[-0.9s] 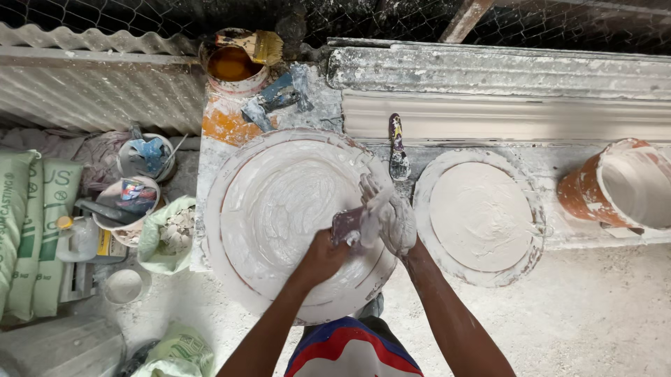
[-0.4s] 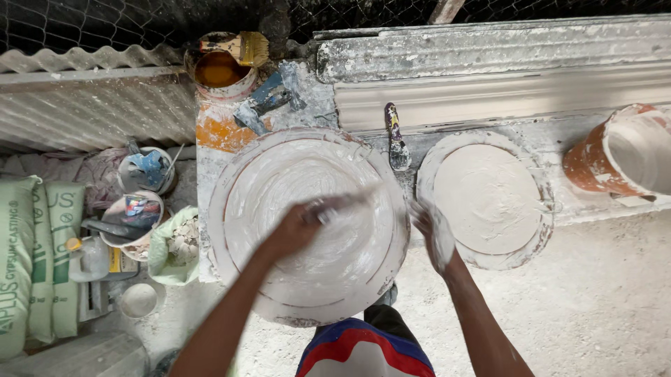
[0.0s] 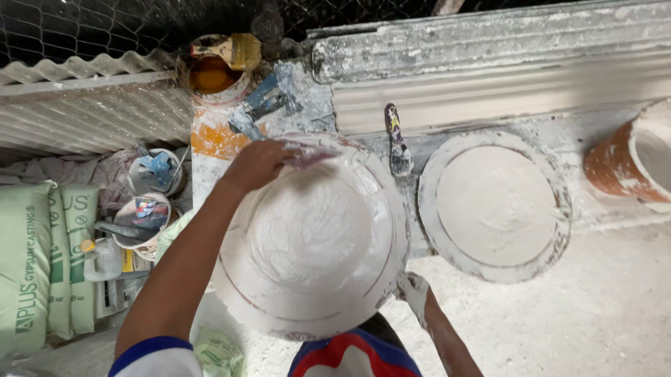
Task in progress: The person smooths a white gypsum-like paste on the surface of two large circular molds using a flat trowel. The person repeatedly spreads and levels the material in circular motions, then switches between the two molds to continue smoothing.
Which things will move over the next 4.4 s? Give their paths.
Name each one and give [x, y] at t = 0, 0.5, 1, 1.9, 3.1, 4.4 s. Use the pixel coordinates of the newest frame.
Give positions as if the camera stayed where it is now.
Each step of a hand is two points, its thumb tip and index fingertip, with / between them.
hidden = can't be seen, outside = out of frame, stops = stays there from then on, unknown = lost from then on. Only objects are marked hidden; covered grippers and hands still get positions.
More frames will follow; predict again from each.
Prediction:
maroon flat plastic scraper: [307, 156] [281, 163] [245, 166] [259, 182] [230, 270] [235, 288]
left hand: [286, 163]/[299, 157] [258, 175]/[276, 169] [223, 176]/[239, 167] [237, 198]/[256, 185] [205, 292]/[224, 276] [233, 319]/[236, 300]
right hand: [398, 275]/[393, 280] [412, 269]/[406, 269] [413, 272]/[406, 271] [417, 270]/[410, 268] [414, 268]/[405, 266] [397, 273]/[391, 282]

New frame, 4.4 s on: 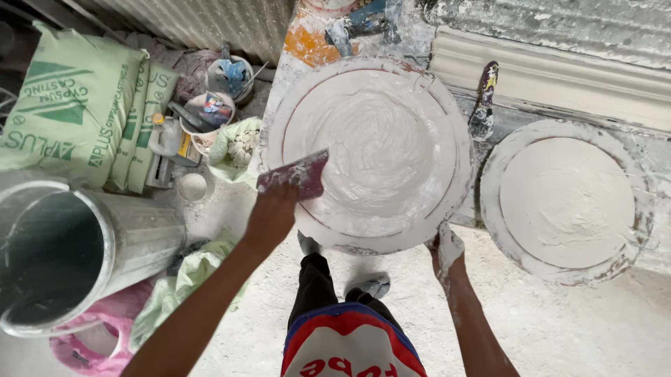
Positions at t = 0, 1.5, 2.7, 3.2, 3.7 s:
maroon flat plastic scraper: [296, 176] [419, 239] [416, 246] [365, 72] [396, 83]
left hand: [286, 202]/[293, 187] [436, 262]/[426, 236] [409, 252]/[426, 242] [397, 71]/[387, 54] [408, 94]/[400, 76]
right hand: [444, 224]/[434, 231] [459, 234]/[451, 240] [478, 233]/[457, 226] [484, 232]/[466, 227] [483, 232]/[470, 227]

